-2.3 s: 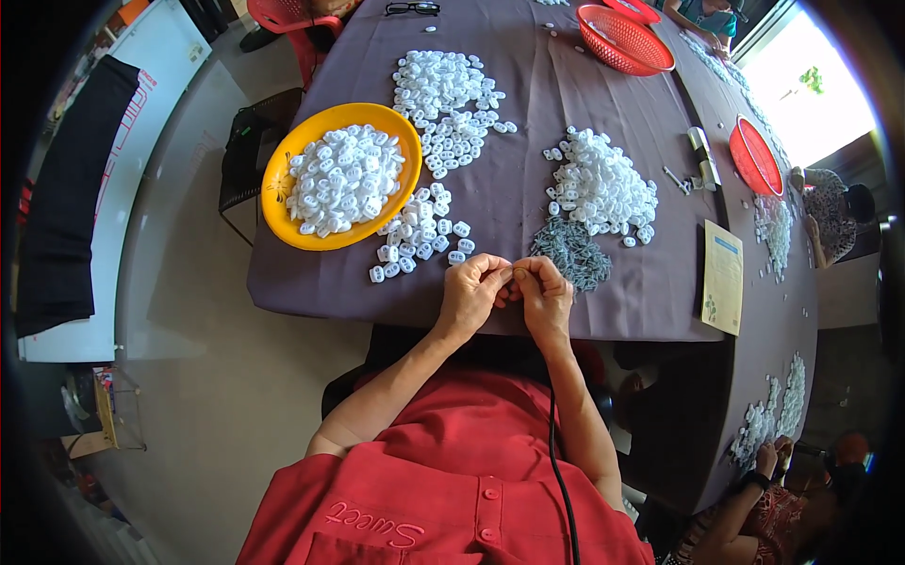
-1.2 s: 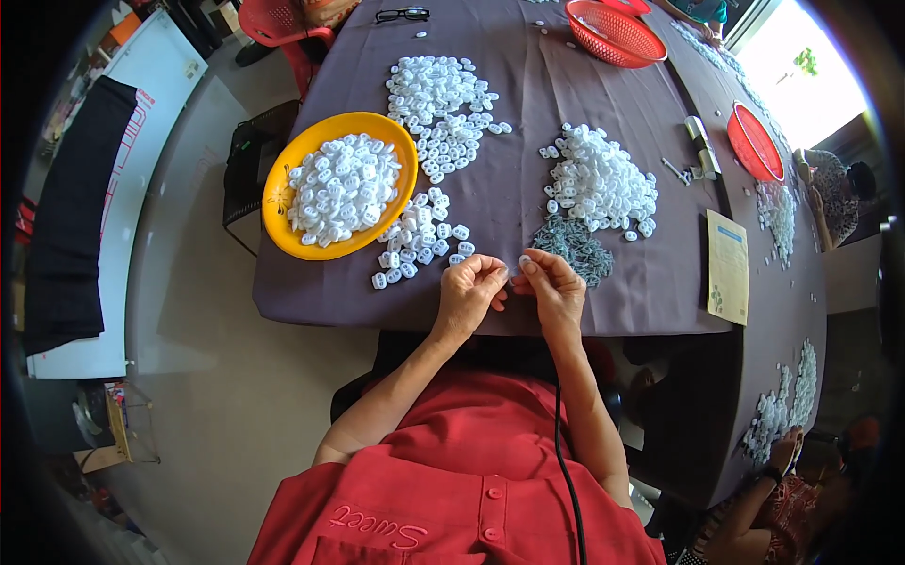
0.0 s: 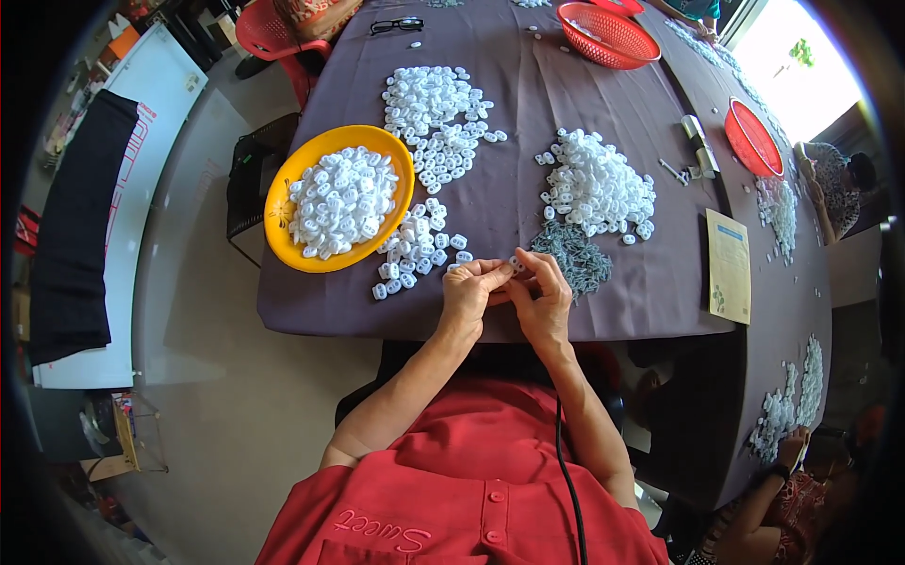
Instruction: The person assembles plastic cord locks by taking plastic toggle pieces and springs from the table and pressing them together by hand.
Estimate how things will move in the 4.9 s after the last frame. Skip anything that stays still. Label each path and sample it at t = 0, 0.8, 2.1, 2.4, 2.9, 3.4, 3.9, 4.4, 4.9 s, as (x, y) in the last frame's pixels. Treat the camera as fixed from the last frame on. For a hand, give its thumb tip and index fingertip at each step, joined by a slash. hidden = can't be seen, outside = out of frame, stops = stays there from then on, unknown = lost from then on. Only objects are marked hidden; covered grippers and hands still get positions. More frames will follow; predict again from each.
white plastic cord lock: (516, 264) (511, 269) (503, 279) (502, 278) (458, 273) hidden hidden hidden hidden
left hand: (507, 262)/(511, 265) (504, 260)/(511, 270) (495, 270)/(499, 277) (493, 269)/(500, 276) (454, 269)/(456, 276) (447, 257)/(438, 261) (466, 260)/(463, 256) (458, 250)/(459, 241) (487, 251)/(491, 244)
right hand: (513, 280)/(517, 251) (504, 281)/(510, 259) (499, 285)/(501, 268) (504, 286)/(508, 263) (572, 281)/(572, 270) (562, 301)/(562, 296) (549, 294)/(553, 289) (556, 295)/(553, 292) (600, 275)/(601, 273)

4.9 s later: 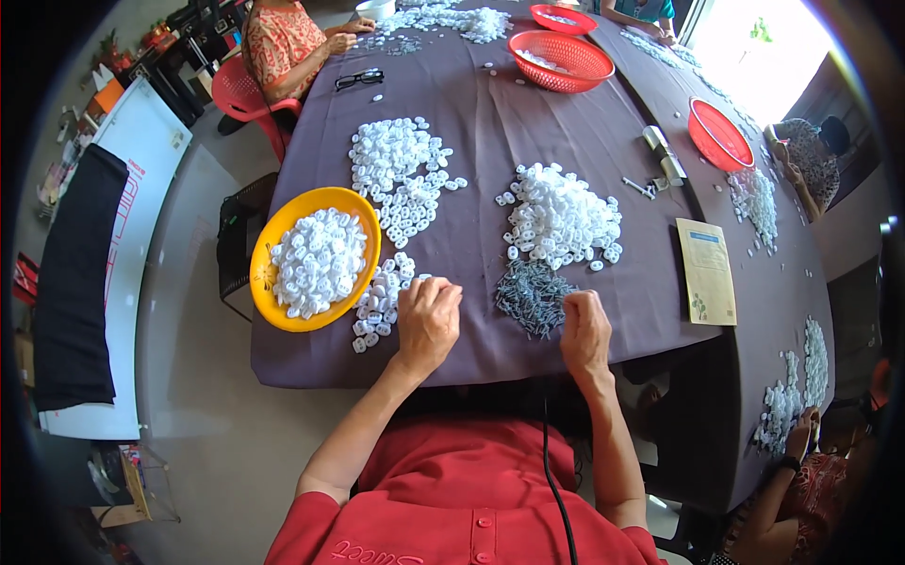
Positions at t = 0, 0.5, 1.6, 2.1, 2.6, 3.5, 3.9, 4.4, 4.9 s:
left hand: (457, 296)/(459, 289) (505, 238)/(501, 231) (483, 310)/(489, 311) (482, 311)/(489, 315) (484, 312)/(489, 316) (484, 312)/(489, 317) (486, 314)/(491, 320) (478, 303)/(482, 306) (474, 306)/(478, 306)
right hand: (570, 305)/(570, 303) (593, 302)/(595, 301) (493, 310)/(491, 311) (496, 317)/(492, 310) (496, 318)/(494, 308) (496, 321)/(495, 309) (494, 321)/(493, 304) (520, 257)/(525, 251) (504, 258)/(504, 248)

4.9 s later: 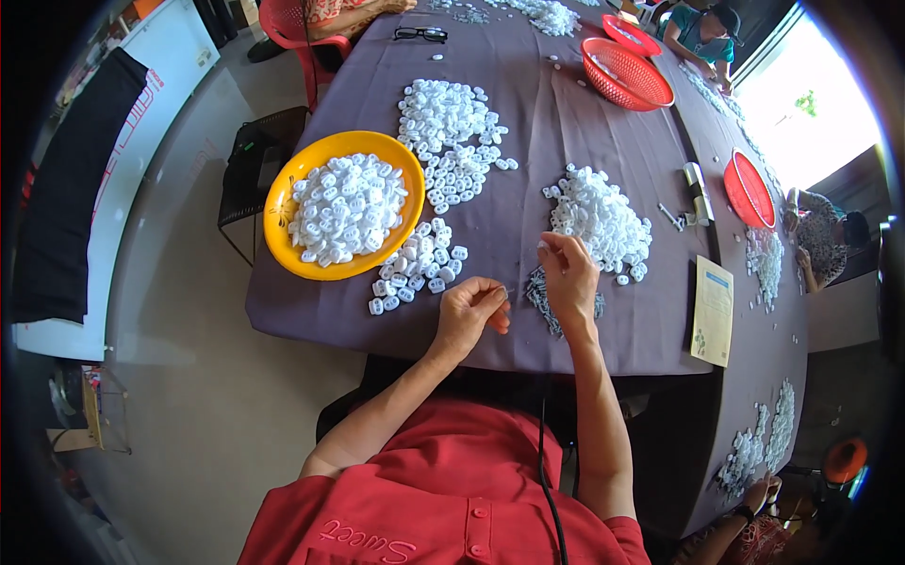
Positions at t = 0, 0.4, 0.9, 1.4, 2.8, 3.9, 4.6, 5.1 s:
white plastic cord lock: (543, 244) (517, 286) (521, 294) (525, 292) (515, 282) (514, 293) (510, 298) (507, 300)
right hand: (544, 250)/(545, 241) (522, 293)/(522, 276) (522, 297)/(520, 288) (526, 293)/(521, 285) (519, 286)/(520, 279) (510, 300)/(518, 280) (501, 307)/(511, 285) (501, 308)/(506, 293)

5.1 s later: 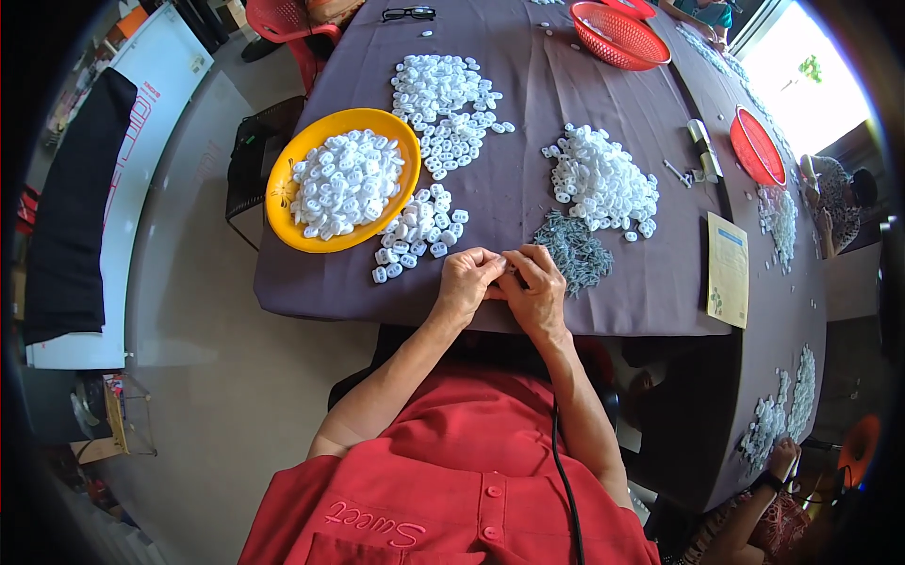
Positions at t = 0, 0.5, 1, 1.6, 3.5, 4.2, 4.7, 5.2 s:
white plastic cord lock: (511, 261) (509, 262) (506, 264) (508, 269) (458, 259) stops
left hand: (504, 255)/(508, 264) (501, 258)/(504, 267) (496, 257)/(503, 261) (501, 260)/(506, 265) (476, 290)/(470, 291) (516, 273)/(524, 258) (545, 261)/(545, 259) (536, 244)/(539, 256)
right hand: (505, 270)/(509, 254) (507, 270)/(507, 256) (508, 280)/(519, 254) (514, 278)/(517, 259) (556, 279)/(557, 278) (540, 271)/(541, 262) (556, 261)/(552, 252) (550, 253)/(550, 251)

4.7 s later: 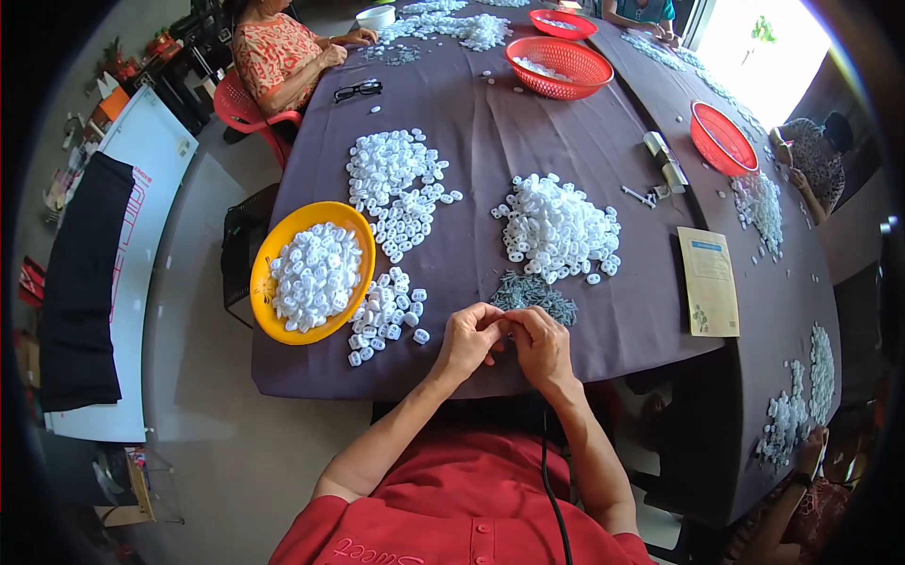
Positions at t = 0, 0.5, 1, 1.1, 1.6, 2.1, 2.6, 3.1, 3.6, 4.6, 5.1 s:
left hand: (507, 323)/(509, 321) (496, 309)/(501, 319) (493, 307)/(500, 317) (493, 308)/(499, 318) (495, 311)/(502, 317) (492, 307)/(498, 315) (493, 307)/(499, 313) (497, 310)/(502, 316) (495, 310)/(500, 315) (484, 233)/(482, 231) (496, 221)/(489, 217)
right hand: (517, 322)/(511, 315) (509, 316)/(508, 314) (509, 317)/(508, 314) (508, 318)/(507, 315) (507, 315)/(510, 316) (507, 317)/(507, 315) (507, 315)/(513, 319) (508, 311)/(513, 315) (512, 316)/(515, 316) (599, 299)/(601, 298) (591, 301)/(594, 300)

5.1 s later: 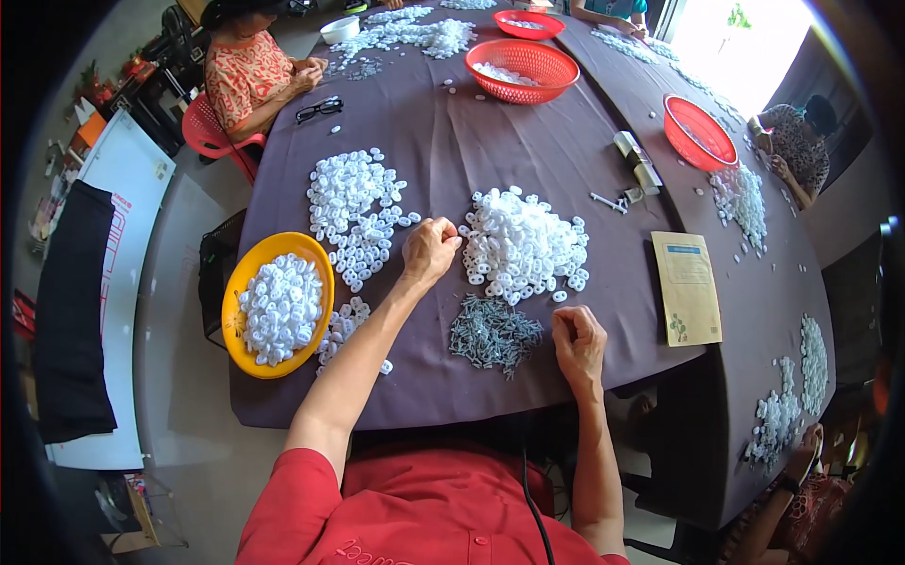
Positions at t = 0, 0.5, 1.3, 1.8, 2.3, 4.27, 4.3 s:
white plastic toggle piece: hidden (454, 305) (448, 363) (448, 365) (448, 368) (439, 358) (439, 357)
left hand: (457, 238)/(450, 234) (452, 298)/(452, 295) (445, 360)/(448, 355) (446, 363)/(450, 359) (449, 363)/(453, 357) (434, 359)/(437, 351) (434, 358)/(437, 349)
right hand: (558, 318)/(561, 316) (557, 320)/(559, 319) (460, 368)/(458, 367) (460, 369)/(457, 369) (459, 372)/(459, 371) (472, 326)/(463, 322) (470, 335)/(462, 328)

